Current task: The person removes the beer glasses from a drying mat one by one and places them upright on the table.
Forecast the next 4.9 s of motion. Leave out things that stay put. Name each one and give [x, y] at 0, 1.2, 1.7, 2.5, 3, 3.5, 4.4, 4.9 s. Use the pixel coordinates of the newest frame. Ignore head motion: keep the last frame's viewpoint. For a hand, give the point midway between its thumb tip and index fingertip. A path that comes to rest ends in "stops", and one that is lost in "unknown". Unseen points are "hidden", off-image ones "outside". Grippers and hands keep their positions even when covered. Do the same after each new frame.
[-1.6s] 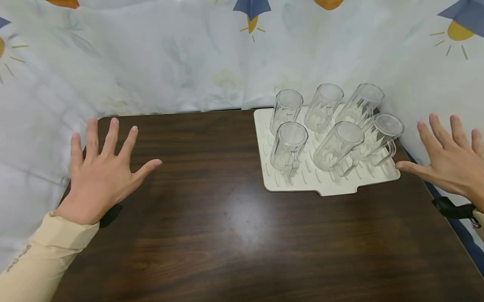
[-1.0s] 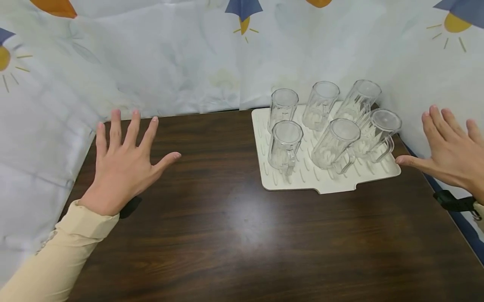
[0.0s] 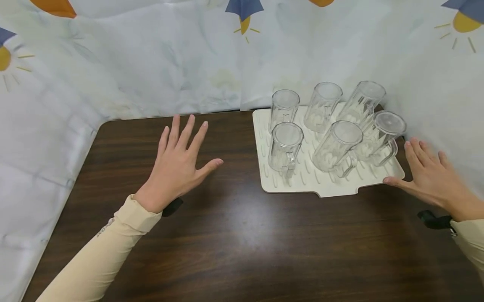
left hand: [204, 143] [262, 173] [276, 175] [286, 173] [287, 172] [286, 170] [281, 172] [278, 174]
right hand: [392, 160] [373, 165] [373, 165] unknown

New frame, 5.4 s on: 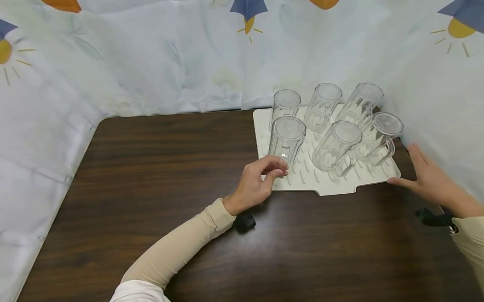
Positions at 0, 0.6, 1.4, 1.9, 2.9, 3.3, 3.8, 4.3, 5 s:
clear beer mug: [286, 142] [284, 141] [285, 146] [277, 151] [254, 146] [250, 151] [249, 153] [248, 154] [250, 146]
left hand: [279, 171] [270, 169] [260, 172] [251, 177] [243, 174] [241, 180] [245, 182] [244, 180] [201, 157]
right hand: [396, 160] [443, 117] [396, 103] [341, 119] [279, 143] [270, 150] [266, 153] [265, 155] [268, 151]

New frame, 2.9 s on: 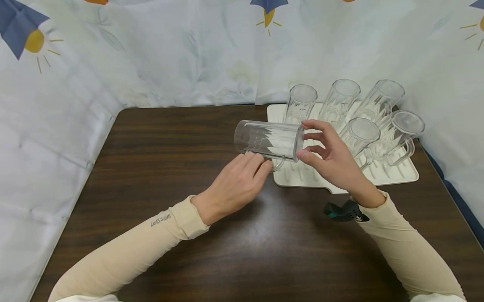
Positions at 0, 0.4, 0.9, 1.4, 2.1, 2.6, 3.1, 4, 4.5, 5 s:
clear beer mug: [269, 140] [265, 144] [263, 147] [262, 148] [264, 140] [267, 132] [267, 130] [262, 130] [261, 128] [259, 127]
left hand: [257, 167] [255, 172] [258, 175] [258, 173] [217, 148] [214, 154] [229, 159] [238, 155] [236, 151] [234, 148]
right hand: [295, 138] [284, 144] [280, 148] [279, 150] [282, 145] [285, 138] [285, 139] [279, 140] [278, 139] [277, 136]

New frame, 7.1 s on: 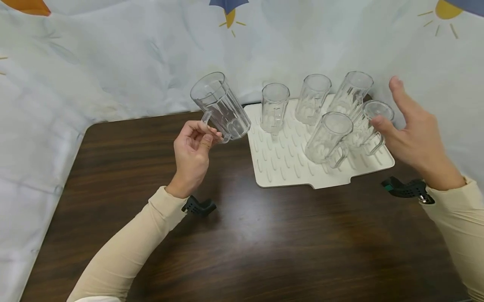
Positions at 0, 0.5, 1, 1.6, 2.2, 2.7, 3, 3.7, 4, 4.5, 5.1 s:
left hand: [202, 132] [207, 129] [212, 130] [217, 130] [217, 131] [219, 129] [219, 129] [212, 113] [228, 115] [269, 127] [295, 143]
right hand: [379, 94] [397, 110] [380, 136] [365, 152] [363, 153] stops

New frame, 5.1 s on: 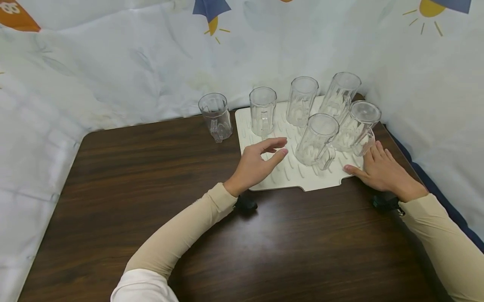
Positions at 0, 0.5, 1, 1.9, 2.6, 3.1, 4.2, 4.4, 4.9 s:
clear beer mug: [317, 140] [317, 140] [317, 140] [317, 140] [317, 140] [318, 140] [314, 142] [309, 142] [303, 143]
left hand: [280, 145] [293, 155] [304, 161] [324, 161] [330, 163] [325, 163] [304, 171] [299, 171] [285, 170]

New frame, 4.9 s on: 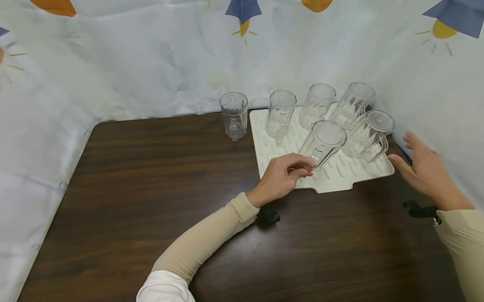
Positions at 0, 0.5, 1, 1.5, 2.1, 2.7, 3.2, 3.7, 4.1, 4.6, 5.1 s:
clear beer mug: [321, 146] [312, 145] [313, 143] [305, 142] [295, 142] [286, 144] [278, 144] [274, 146] [273, 147] [277, 145] [284, 136]
left hand: [308, 171] [295, 170] [289, 166] [279, 167] [270, 170] [268, 171] [265, 172] [267, 174] [268, 175] [269, 172] [260, 158]
right hand: [396, 141] [411, 118] [394, 109] [363, 115] [328, 128] [310, 133] [298, 139] [288, 147] [286, 150] [290, 146] [297, 139]

